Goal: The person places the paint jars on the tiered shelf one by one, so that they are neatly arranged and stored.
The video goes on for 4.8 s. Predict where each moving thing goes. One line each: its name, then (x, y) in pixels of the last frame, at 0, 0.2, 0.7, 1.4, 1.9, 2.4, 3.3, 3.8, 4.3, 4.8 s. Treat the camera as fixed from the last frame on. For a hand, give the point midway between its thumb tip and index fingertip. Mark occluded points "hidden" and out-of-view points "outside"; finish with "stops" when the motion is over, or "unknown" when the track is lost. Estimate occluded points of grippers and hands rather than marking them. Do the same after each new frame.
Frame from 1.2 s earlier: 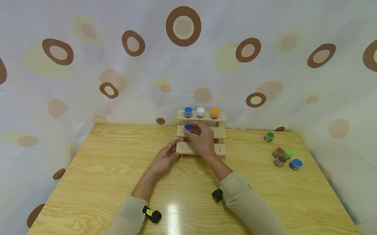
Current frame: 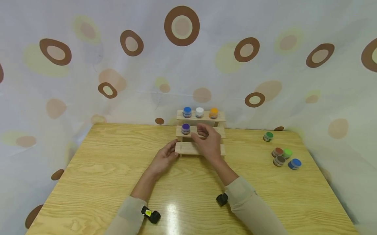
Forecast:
dark gray-brown-lidded paint jar: (279, 161) (279, 161) (279, 161) (279, 161) hidden hidden (283, 160) (280, 157) (276, 153) (270, 150)
red-brown-lidded paint jar: (277, 152) (277, 152) (277, 152) (277, 152) (277, 152) (277, 152) (277, 152) (275, 150) (272, 146) (271, 145)
right hand: (198, 129) (202, 130) (217, 136) (243, 144) (261, 153) (275, 156) (287, 159) (283, 155) (279, 150) (273, 148)

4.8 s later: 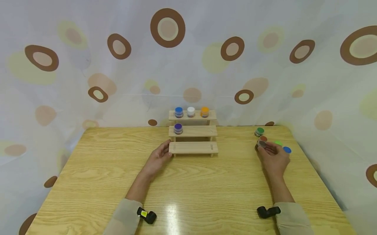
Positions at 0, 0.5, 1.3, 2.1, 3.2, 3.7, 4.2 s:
dark gray-brown-lidded paint jar: (261, 145) (250, 142) (228, 137) (213, 133) (193, 129) stops
right hand: (264, 143) (254, 139) (233, 135) (217, 131) (197, 128) stops

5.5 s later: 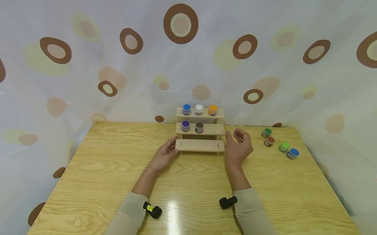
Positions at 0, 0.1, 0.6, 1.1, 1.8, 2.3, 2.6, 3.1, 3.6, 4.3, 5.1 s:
red-brown-lidded paint jar: (269, 141) (269, 141) (269, 141) (269, 141) (269, 141) (269, 141) (270, 141) (267, 140) (265, 138) (253, 134) (233, 129)
right hand: (233, 130) (238, 131) (251, 133) (258, 134) (268, 138) (273, 140) (272, 139) (270, 136) (267, 134) (256, 130) (237, 127)

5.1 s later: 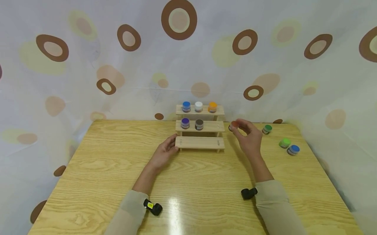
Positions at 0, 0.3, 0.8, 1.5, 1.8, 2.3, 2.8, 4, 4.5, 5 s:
red-brown-lidded paint jar: (233, 126) (227, 124) (216, 124) stops
right hand: (237, 124) (231, 122) (219, 122) (220, 123) (228, 125) (243, 128) (256, 130) (268, 130) (269, 127) (268, 124)

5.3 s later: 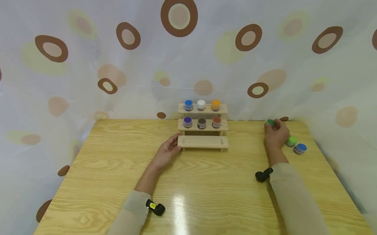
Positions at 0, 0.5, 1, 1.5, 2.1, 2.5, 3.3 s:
dark green-lidded paint jar: (270, 123) (264, 126) (258, 126) (248, 129) (240, 135) (236, 139) (225, 141)
right hand: (272, 120) (266, 122) (259, 121) (250, 126) (243, 132) (239, 136) (229, 138)

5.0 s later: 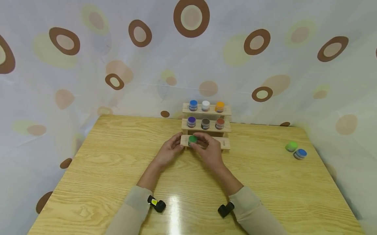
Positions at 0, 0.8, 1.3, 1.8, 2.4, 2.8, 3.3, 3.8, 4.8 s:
right hand: (196, 139) (196, 135) (196, 136) (196, 136) (204, 139) (210, 140) (223, 137) (231, 135) (264, 137)

